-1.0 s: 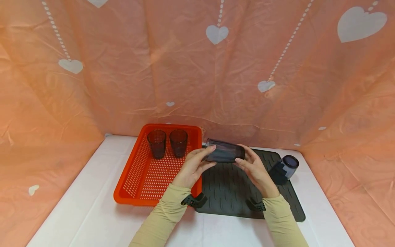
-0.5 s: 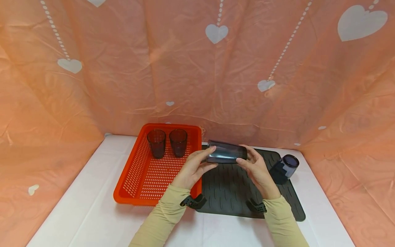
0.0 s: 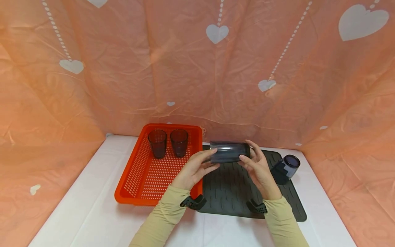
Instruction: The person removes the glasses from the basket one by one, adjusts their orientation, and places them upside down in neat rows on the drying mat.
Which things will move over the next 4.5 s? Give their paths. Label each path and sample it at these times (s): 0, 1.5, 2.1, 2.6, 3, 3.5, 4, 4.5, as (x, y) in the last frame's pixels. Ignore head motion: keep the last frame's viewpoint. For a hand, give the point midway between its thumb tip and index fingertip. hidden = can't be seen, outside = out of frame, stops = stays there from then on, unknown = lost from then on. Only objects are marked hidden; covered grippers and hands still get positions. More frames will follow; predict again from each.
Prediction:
dark purple glass: (230, 152) (252, 154) (259, 159) (261, 160) (262, 161) (264, 162) (263, 163) (262, 164)
left hand: (214, 150) (197, 148) (194, 147) (188, 145) (178, 141) (165, 137) (154, 136) (147, 136)
right hand: (241, 148) (264, 150) (265, 153) (265, 154) (266, 155) stops

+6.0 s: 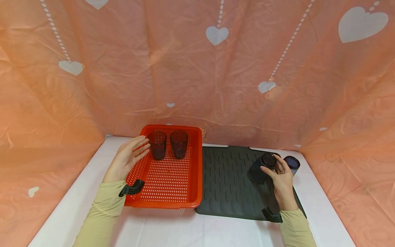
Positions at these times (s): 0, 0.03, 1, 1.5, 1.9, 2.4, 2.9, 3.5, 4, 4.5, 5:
left hand: (141, 136) (141, 136) (139, 135) (142, 135) (143, 133) (149, 132) (154, 135) (155, 138) (155, 138) (155, 140) (155, 144)

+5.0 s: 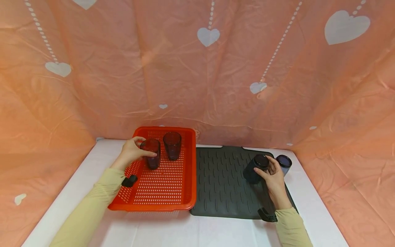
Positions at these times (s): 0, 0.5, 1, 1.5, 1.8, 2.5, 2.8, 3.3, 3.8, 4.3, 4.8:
dark purple glass: (151, 154) (150, 158) (152, 159) (152, 150) (154, 147) (163, 144) (166, 144) (174, 144) (182, 146) (190, 148) (196, 148)
left hand: (148, 146) (146, 151) (147, 151) (141, 144) (142, 142) (146, 139) (149, 140) (155, 140) (164, 142) (172, 143) (178, 143)
right hand: (258, 162) (258, 162) (259, 162) (259, 161) (259, 161) (259, 161) (259, 161) (259, 159) (260, 156) (262, 149) (257, 147)

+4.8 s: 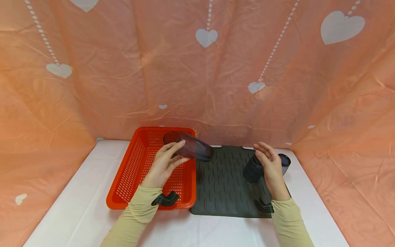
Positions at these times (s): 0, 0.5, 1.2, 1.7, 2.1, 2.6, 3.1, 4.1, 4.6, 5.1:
dark purple glass: (195, 148) (200, 149) (207, 149) (212, 150) (213, 152) (214, 152) (216, 152) (224, 151) (230, 151) (235, 152)
left hand: (178, 143) (183, 145) (190, 144) (195, 145) (197, 146) (198, 147) (197, 148) (192, 149) (188, 149) (175, 144)
right hand: (255, 146) (248, 146) (237, 148) (232, 148) (231, 148) (223, 154) (224, 155) (235, 150) (243, 146) (246, 148)

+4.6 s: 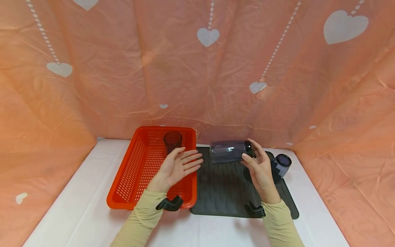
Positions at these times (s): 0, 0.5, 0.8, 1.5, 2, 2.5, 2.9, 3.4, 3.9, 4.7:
dark purple glass: (231, 152) (236, 153) (237, 155) (239, 159) (238, 160) (234, 165) stops
left hand: (188, 149) (175, 144) (169, 142) (159, 135) (155, 132) (152, 133) (151, 133) (150, 132) (149, 134) (149, 136)
right hand: (244, 147) (246, 148) (245, 149) (242, 152) (240, 152) (235, 157) (234, 159) stops

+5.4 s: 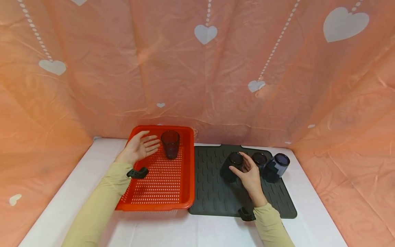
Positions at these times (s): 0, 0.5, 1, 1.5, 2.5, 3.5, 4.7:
dark purple glass: (170, 144) (170, 144) (170, 144) (170, 144) (170, 144) (166, 146) (164, 150)
left hand: (149, 133) (153, 130) (156, 127) (165, 131) (168, 138) (163, 139) (153, 142)

